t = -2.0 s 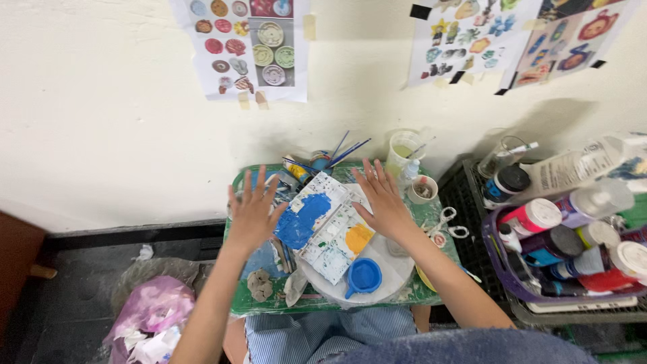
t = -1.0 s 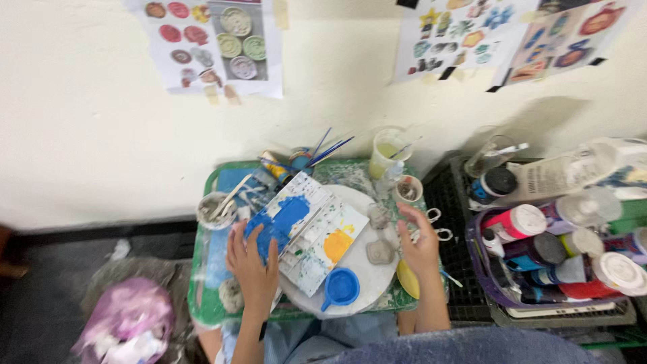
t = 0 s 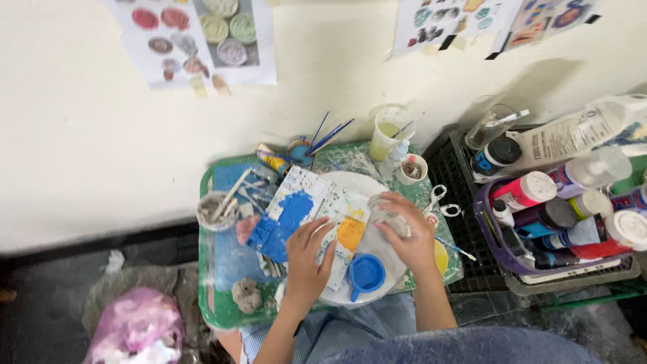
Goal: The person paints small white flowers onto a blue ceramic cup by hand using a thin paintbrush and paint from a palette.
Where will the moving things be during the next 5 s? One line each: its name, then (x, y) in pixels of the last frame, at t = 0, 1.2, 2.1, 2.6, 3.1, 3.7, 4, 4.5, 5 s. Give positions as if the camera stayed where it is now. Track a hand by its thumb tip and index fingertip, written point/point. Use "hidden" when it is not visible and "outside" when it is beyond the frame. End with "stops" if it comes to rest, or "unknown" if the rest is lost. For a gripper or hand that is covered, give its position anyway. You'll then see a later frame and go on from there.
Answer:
small rounded gray clay pot: (382, 206) (365, 253) (346, 257) (361, 253) (368, 249) (364, 253) (361, 254) (394, 185) (390, 188)
left hand: (334, 244)/(331, 225) (352, 267)/(346, 251) (347, 273)/(334, 239) (369, 276)/(341, 239) (362, 275)/(354, 259) (362, 280)/(344, 249) (356, 284)/(343, 241) (317, 258)/(308, 231) (305, 246)/(298, 228)
right hand: (376, 225)/(384, 204) (361, 264)/(370, 243) (355, 277)/(362, 253) (369, 255)/(366, 229) (379, 256)/(377, 232) (368, 268)/(372, 250) (365, 267)/(369, 250) (395, 190)/(393, 170) (390, 197)/(393, 173)

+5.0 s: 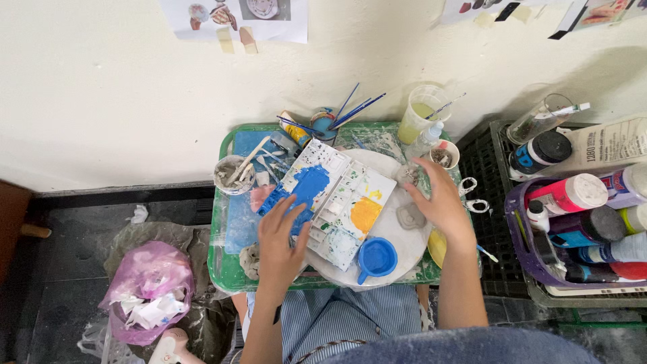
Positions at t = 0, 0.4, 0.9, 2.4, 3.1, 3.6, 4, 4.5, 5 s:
blue ceramic cup with white flowers: (377, 258) (383, 255) (401, 244) (396, 247) stops
bunch of blue paintbrushes: (356, 111) (356, 111) (356, 111) (356, 111) (352, 95) (336, 91) (337, 93) (347, 100) (347, 100)
left hand: (308, 226)/(302, 206) (268, 230)/(254, 214) (315, 250)/(306, 230) (281, 222)/(279, 211) (310, 111)/(299, 100) (316, 103)/(321, 102) (321, 105)/(324, 104) (308, 160)/(309, 143) (198, 179)/(193, 166)
right hand: (407, 187)/(414, 161) (365, 288)/(385, 235) (396, 265)/(408, 216) (411, 224)/(427, 199) (338, 91)/(341, 102) (325, 94)/(336, 99) (327, 98)/(331, 106) (459, 144)/(450, 143) (446, 161)/(455, 152)

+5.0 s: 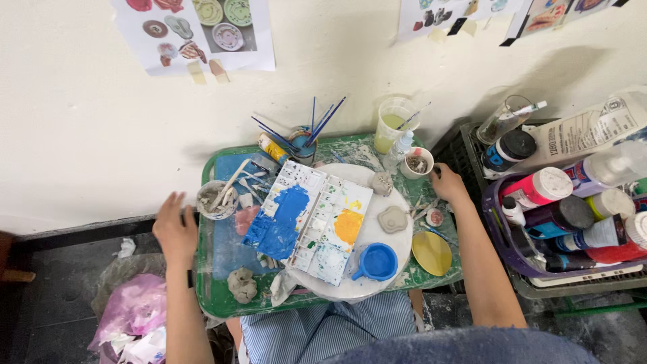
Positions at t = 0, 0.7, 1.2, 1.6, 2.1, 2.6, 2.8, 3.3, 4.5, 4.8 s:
bunch of blue paintbrushes: (325, 121) (325, 121) (325, 121) (325, 121) (325, 121) (323, 114) (309, 108) (317, 110) (320, 108) (321, 119)
left hand: (185, 206)/(178, 194) (200, 214)/(205, 218) (198, 215)/(202, 216) (195, 210)/(198, 211) (288, 169)/(290, 151) (286, 138)/(274, 133) (285, 124)/(282, 120) (298, 130)/(294, 119) (276, 110)/(280, 105) (283, 112)/(283, 108)
right hand: (425, 170)/(434, 162) (424, 166)/(431, 153) (426, 169)/(434, 157) (431, 161)/(439, 146) (332, 126)/(339, 113) (308, 120)/(313, 111) (292, 128)/(295, 118) (309, 102)/(307, 98) (317, 93)/(313, 89) (314, 103)/(320, 87)

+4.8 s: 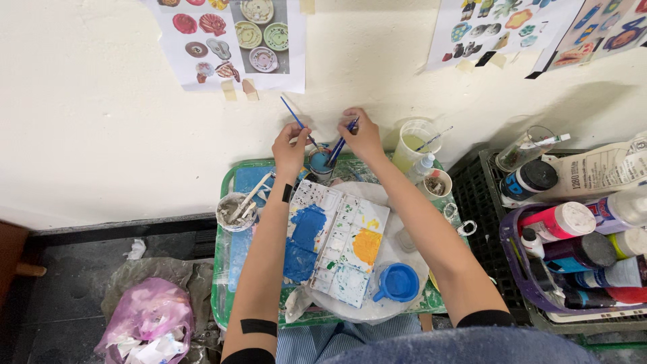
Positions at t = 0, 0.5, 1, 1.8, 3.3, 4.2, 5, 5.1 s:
thin blue paintbrush: (300, 123) (308, 123) (346, 146) (372, 284) (413, 264) (356, 244) (348, 147) (349, 147)
left hand: (305, 130)/(305, 126) (314, 133)/(312, 127) (333, 162)/(332, 148) (294, 297)/(288, 289) (299, 300)/(291, 290) (317, 295)/(313, 283) stops
right hand: (336, 124)/(344, 109) (355, 131)/(370, 108) (344, 145)/(345, 143) (367, 283)/(366, 278) (392, 259)/(396, 256) (343, 249)/(350, 247) (327, 162)/(331, 158) (330, 161)/(334, 157)

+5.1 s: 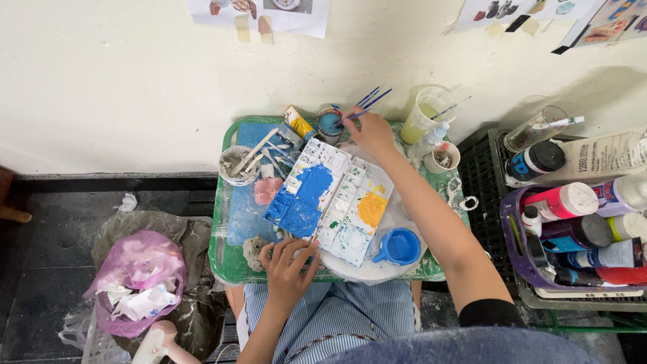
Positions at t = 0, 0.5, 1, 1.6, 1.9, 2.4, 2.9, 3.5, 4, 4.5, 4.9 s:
thin blue paintbrush: (364, 108) (363, 199) (354, 198) (355, 194) (348, 197) (352, 196) (348, 196) (353, 192) (355, 196) (358, 192) (352, 189)
right hand: (343, 122)/(347, 118) (354, 208)/(356, 205) (343, 211)/(349, 206) (343, 202)/(350, 198) (338, 207)/(345, 201) (341, 207)/(348, 201) (338, 206)/(343, 198) (341, 200)/(350, 196) (347, 203)/(350, 201) (346, 200)/(352, 201) (341, 198)/(347, 195)

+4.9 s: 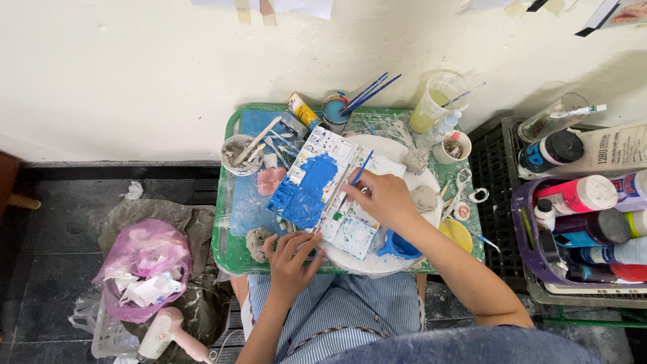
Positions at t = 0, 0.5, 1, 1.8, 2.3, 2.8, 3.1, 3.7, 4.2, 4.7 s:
blue ceramic cup with white flowers: (400, 247) (400, 247) (400, 247) (400, 247) (400, 247) (409, 241) (408, 237) (384, 240) (364, 242) (367, 244)
thin blue paintbrush: (356, 180) (355, 184) (356, 184) (367, 194) (374, 190) (451, 266) (443, 260) (423, 239) (418, 260) (484, 243)
left hand: (321, 251)/(318, 235) (321, 250)/(317, 235) (319, 248)/(317, 234) (318, 248)/(316, 234) (318, 248)/(317, 234) (382, 260)/(375, 246) (383, 252)/(374, 245) (356, 244)/(351, 232) (349, 257)/(344, 228) (351, 260)/(346, 230)
right hand: (345, 189)/(351, 187) (346, 191)/(352, 188) (345, 191)/(351, 189) (355, 207)/(356, 201) (367, 197)/(372, 192) (432, 261)/(438, 255) (427, 253)/(431, 243) (388, 255)/(415, 245) (404, 255)/(405, 249) (486, 249)/(472, 237)

